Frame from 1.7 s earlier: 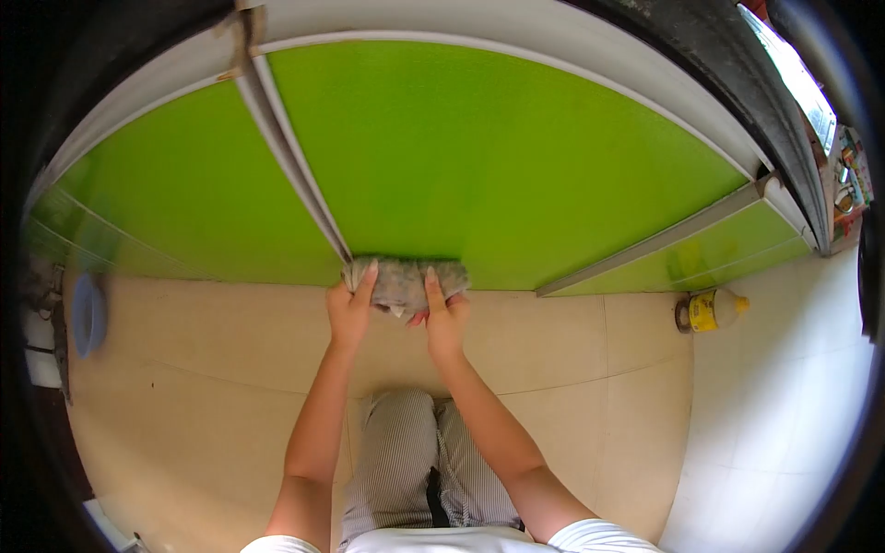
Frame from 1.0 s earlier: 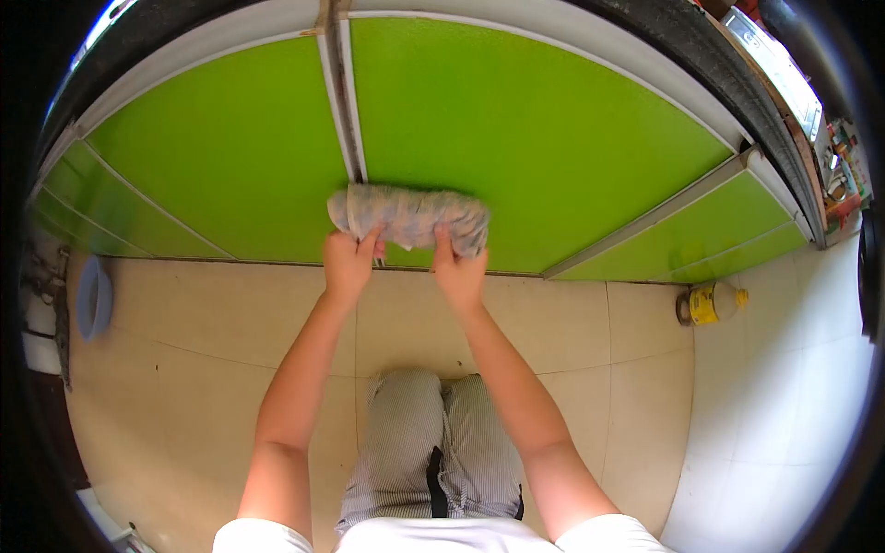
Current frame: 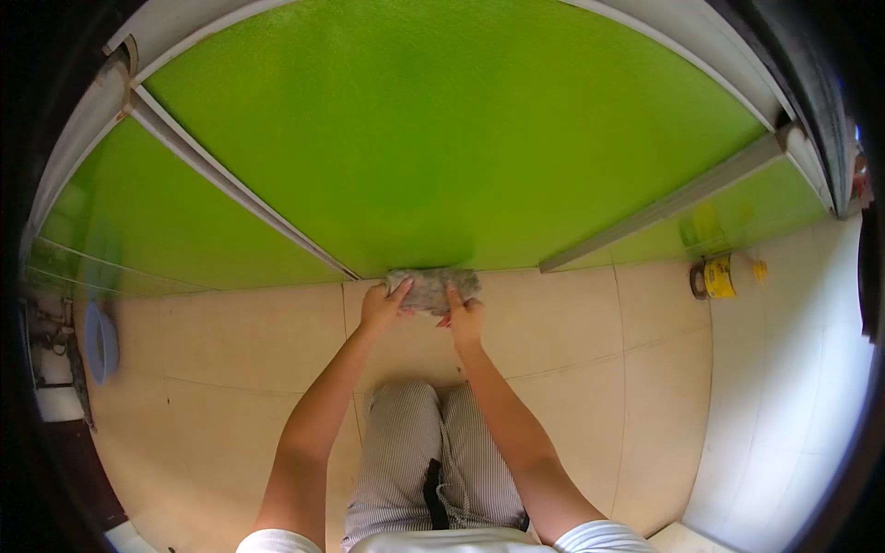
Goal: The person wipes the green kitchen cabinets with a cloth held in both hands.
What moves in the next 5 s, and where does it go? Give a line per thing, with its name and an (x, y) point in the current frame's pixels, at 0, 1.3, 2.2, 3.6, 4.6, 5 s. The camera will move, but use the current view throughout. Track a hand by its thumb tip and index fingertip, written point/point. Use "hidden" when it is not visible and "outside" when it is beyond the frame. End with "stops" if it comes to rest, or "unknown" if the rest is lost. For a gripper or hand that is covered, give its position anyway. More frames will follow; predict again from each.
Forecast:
folded grey patterned cloth: (430, 289) (725, 197) (661, 213) (545, 270) (605, 213) (476, 268)
left hand: (411, 280)/(408, 293) (712, 173)/(668, 156) (626, 219)/(610, 213) (518, 284)/(513, 279) (538, 239)/(521, 241) (436, 266)/(430, 268)
right hand: (453, 284)/(453, 310) (771, 201)/(736, 212) (700, 217)/(682, 241) (565, 271)/(550, 279) (659, 223)/(636, 246) (524, 258)/(518, 280)

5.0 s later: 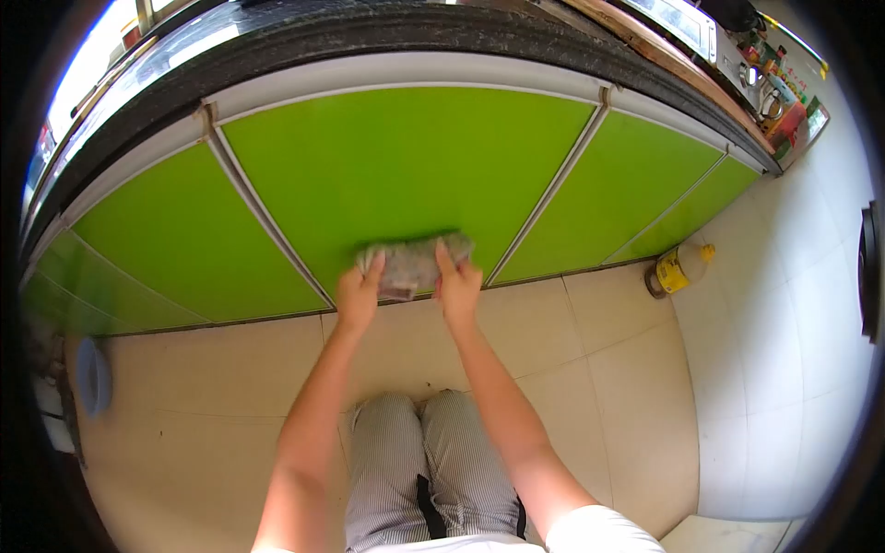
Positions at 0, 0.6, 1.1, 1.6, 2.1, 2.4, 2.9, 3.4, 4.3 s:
folded grey patterned cloth: (412, 263) (383, 244) (306, 152) (347, 276) (252, 124) (311, 218) (309, 172) (369, 309) (359, 297)
left hand: (383, 262)/(381, 269) (355, 259)/(350, 273) (245, 162)/(261, 178) (318, 280)/(329, 292) (198, 141)/(218, 149) (281, 238)/(291, 243) (272, 206)/(281, 216) (349, 316)/(350, 330) (342, 312)/(343, 317)
right hand: (444, 250)/(444, 269) (418, 244)/(416, 270) (360, 127)/(363, 177) (371, 271)/(377, 297) (293, 99)/(310, 155) (344, 220)/(356, 255) (345, 174)/(357, 216) (383, 303)/(388, 321) (380, 301)/(384, 310)

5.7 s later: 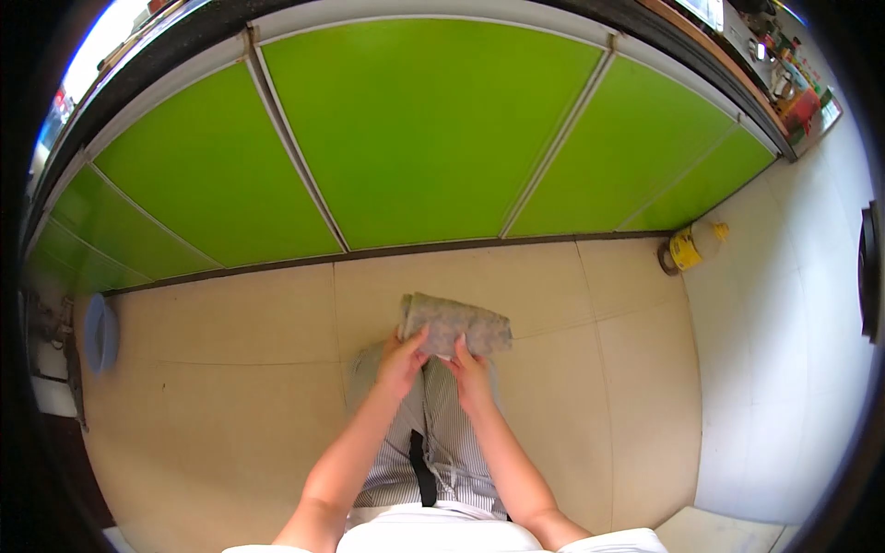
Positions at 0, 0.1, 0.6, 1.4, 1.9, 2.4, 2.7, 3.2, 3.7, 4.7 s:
folded grey patterned cloth: (454, 325) (451, 330) (397, 262) (359, 93) (330, 57) (350, 162) (327, 45) (353, 169) (375, 236) (351, 150)
left hand: (423, 331)/(419, 321) (420, 338)/(418, 328) (365, 271)/(364, 266) (325, 85)/(313, 97) (292, 37)/(279, 51) (322, 147)/(312, 152) (284, 45)/(275, 56) (324, 164)/(318, 163) (357, 229)/(351, 234) (318, 147)/(313, 147)
right hand: (462, 338)/(452, 339) (459, 340)/(449, 340) (418, 250)/(417, 254) (385, 74)/(391, 93) (358, 33)/(362, 57) (366, 145)/(375, 156) (353, 28)/(360, 40) (368, 157)/(380, 164) (385, 227)/(396, 238) (374, 136)/(377, 156)

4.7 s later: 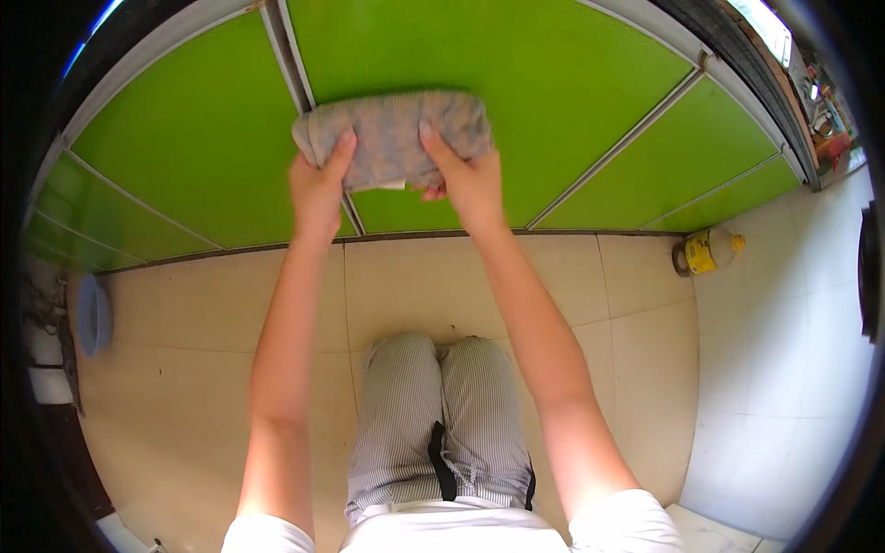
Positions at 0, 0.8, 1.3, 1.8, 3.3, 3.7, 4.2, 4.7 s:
folded grey patterned cloth: (391, 138) (403, 208) (406, 193) (405, 224) (440, 243) (372, 248) (485, 235) (415, 127)
left hand: (348, 131)/(338, 127) (376, 194)/(366, 196) (380, 191)/(367, 188) (385, 213)/(371, 219) (427, 239)/(418, 246) (362, 244)/(353, 250) (470, 229)/(462, 240) (358, 117)/(355, 127)
right hand: (427, 127)/(425, 149) (429, 190)/(428, 209) (433, 186)/(431, 205) (427, 211)/(430, 231) (451, 241)/(453, 262) (384, 243)/(390, 266) (502, 229)/(506, 249) (468, 121)/(468, 159)

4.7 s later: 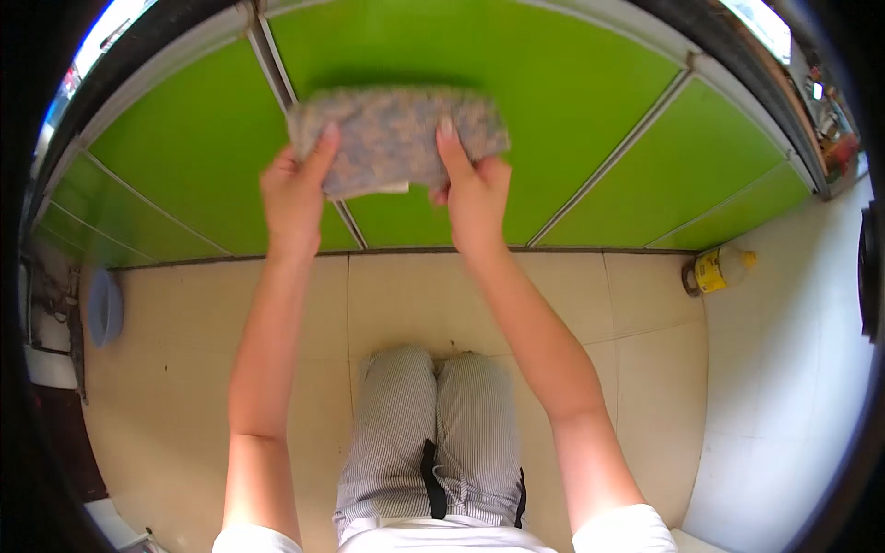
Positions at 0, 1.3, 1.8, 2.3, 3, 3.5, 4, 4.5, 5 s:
folded grey patterned cloth: (396, 138) (391, 145) (367, 79) (396, 228) (400, 196) (403, 248) (400, 212) (403, 252) (399, 208)
left hand: (339, 130)/(341, 139) (354, 147)/(348, 171) (302, 79)/(316, 102) (370, 224)/(369, 237) (359, 195)/(359, 198) (382, 236)/(376, 243) (362, 209)/(366, 215) (380, 237)/(375, 256) (364, 208)/(366, 218)
right hand: (448, 132)/(449, 169) (423, 142)/(443, 179) (419, 64)/(431, 120) (419, 224)/(424, 241) (429, 193)/(430, 219) (422, 240)/(426, 262) (425, 212)/(427, 231) (423, 243)/(425, 262) (428, 207)/(426, 223)

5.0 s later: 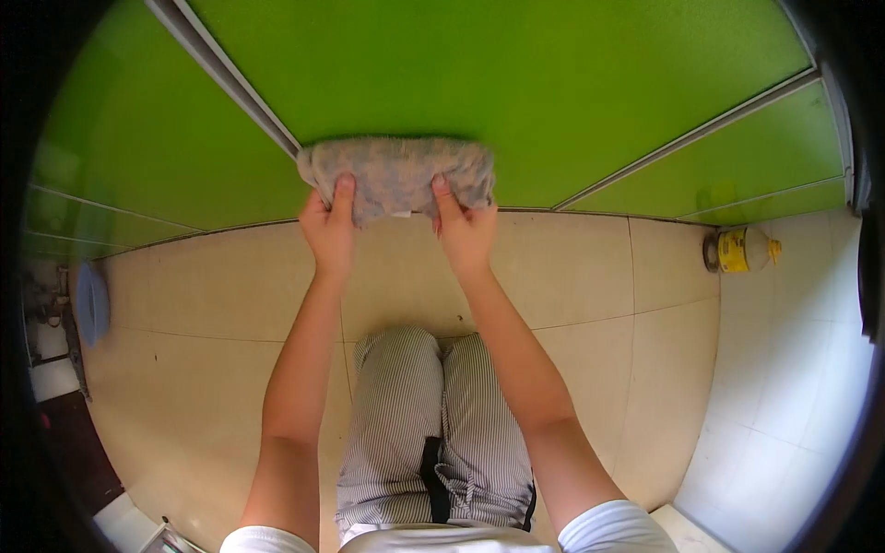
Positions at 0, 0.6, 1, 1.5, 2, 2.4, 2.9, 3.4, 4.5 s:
folded grey patterned cloth: (396, 176) (404, 226) (433, 185) (489, 226) (459, 223) (590, 142) (583, 153) hidden hidden
left hand: (345, 178)/(350, 189) (376, 211)/(372, 220) (378, 182)/(380, 188) (466, 218)/(457, 237) (433, 217)/(433, 222) (525, 74)/(501, 102) (563, 135)/(528, 153) unknown
right hand: (440, 176)/(435, 198) (431, 216)/(433, 238) (481, 186)/(478, 213) (516, 226)/(512, 242) (491, 216)/(491, 235) (672, 131)/(641, 165) (626, 169)/(605, 178) unknown

